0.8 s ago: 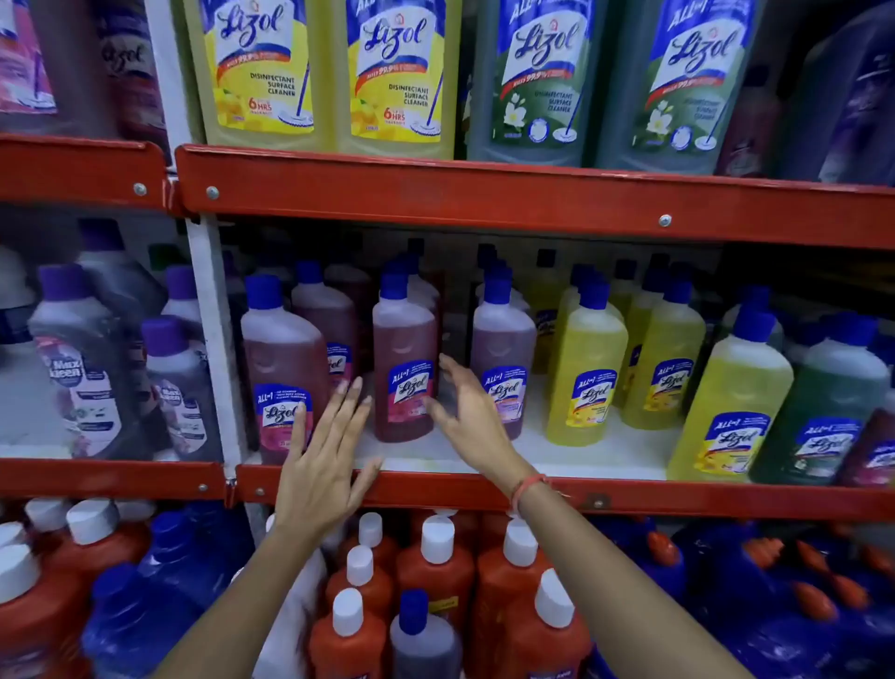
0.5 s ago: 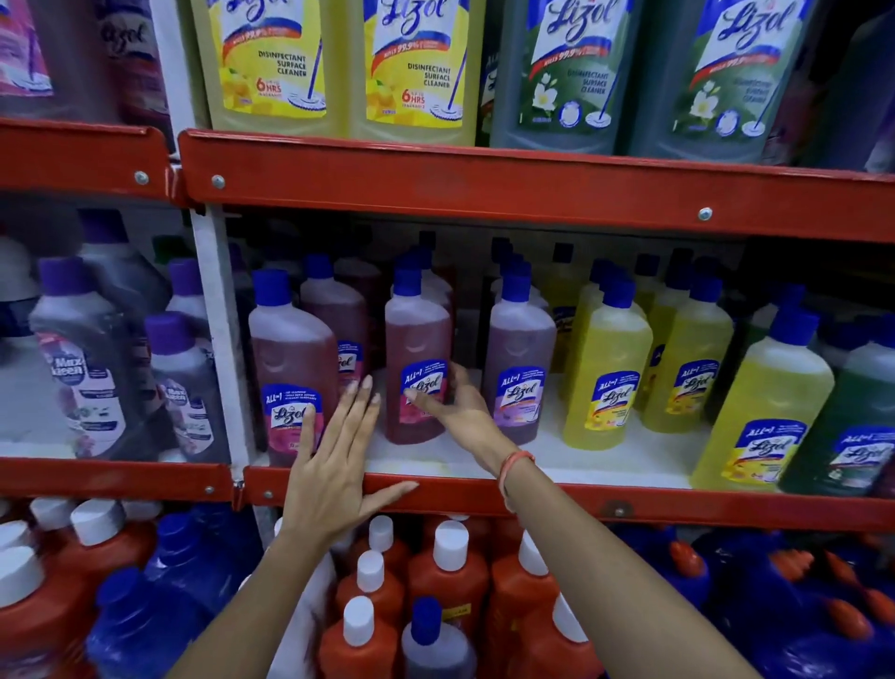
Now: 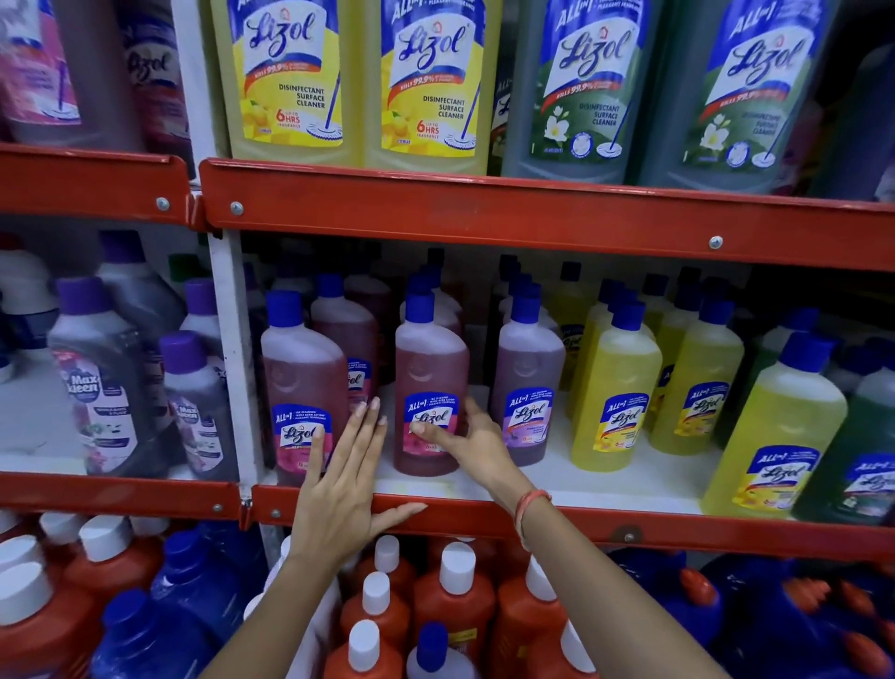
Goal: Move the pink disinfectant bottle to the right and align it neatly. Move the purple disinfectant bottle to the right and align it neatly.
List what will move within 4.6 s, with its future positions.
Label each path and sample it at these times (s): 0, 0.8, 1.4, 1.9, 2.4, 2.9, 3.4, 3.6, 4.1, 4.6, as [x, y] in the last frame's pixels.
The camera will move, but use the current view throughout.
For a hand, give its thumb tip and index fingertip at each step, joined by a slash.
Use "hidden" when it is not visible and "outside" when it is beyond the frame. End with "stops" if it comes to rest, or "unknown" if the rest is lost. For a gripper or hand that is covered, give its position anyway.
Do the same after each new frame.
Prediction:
pink Lizol disinfectant bottle: [429, 391] [430, 410] stops
purple Lizol disinfectant bottle: [527, 385] [527, 385] [527, 385] [526, 389] [536, 416] stops
yellow Lizol disinfectant bottle: [617, 391] [617, 391] [617, 391] [617, 391] [617, 391] [617, 391] [617, 389] [618, 394] [633, 421] [640, 424]
left hand: [417, 492]/[370, 419] [401, 493]/[372, 452] [414, 506]/[373, 447] [413, 505]/[370, 446] [411, 509]/[378, 458] [406, 513]/[377, 489] [405, 512]/[377, 484] [405, 509]/[374, 481] [408, 512]/[373, 493] [401, 484]/[383, 450]
right hand: [412, 427]/[437, 403] [417, 457]/[439, 427] [523, 429]/[571, 400] [505, 416]/[535, 400] [521, 460]/[536, 429] [569, 451]/[582, 433] [606, 405]/[615, 405] [606, 410]/[618, 398] [630, 451]/[629, 430] [642, 449]/[687, 436]

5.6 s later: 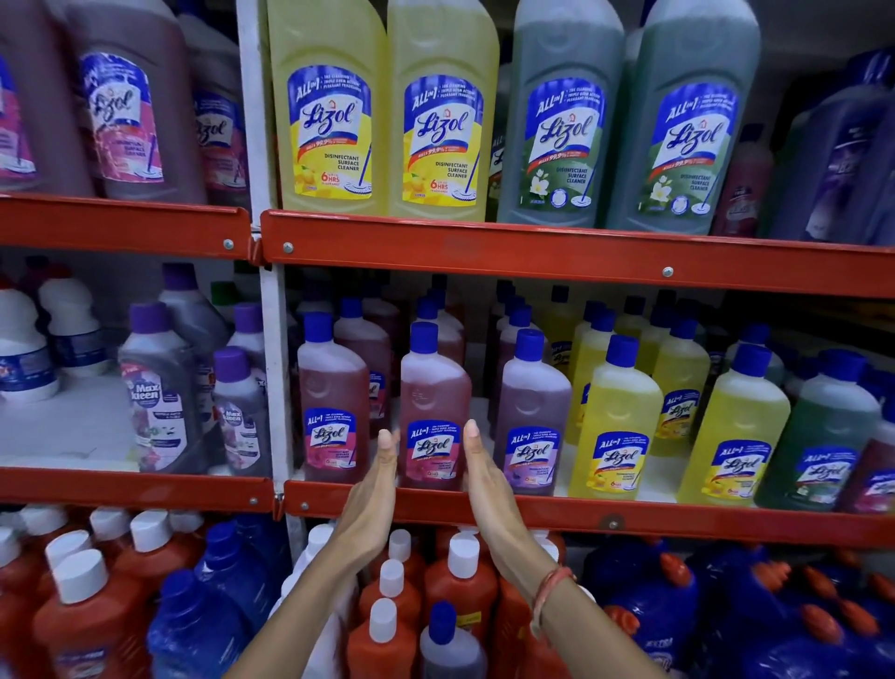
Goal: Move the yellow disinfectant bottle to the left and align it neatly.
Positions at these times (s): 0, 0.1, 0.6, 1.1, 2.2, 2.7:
yellow Lizol disinfectant bottle: [617, 423] [617, 423] [617, 423] [617, 423] [620, 422] [638, 424]
left hand: [386, 433]/[406, 419] [388, 431]/[405, 419] [395, 438]/[412, 433] [503, 435]/[514, 435] [594, 440]/[601, 441] [578, 429]/[606, 434]
right hand: [465, 421]/[451, 428] [466, 424]/[449, 430] [484, 430]/[461, 439] [582, 435]/[550, 435] [676, 440]/[651, 439] [696, 427]/[675, 423]

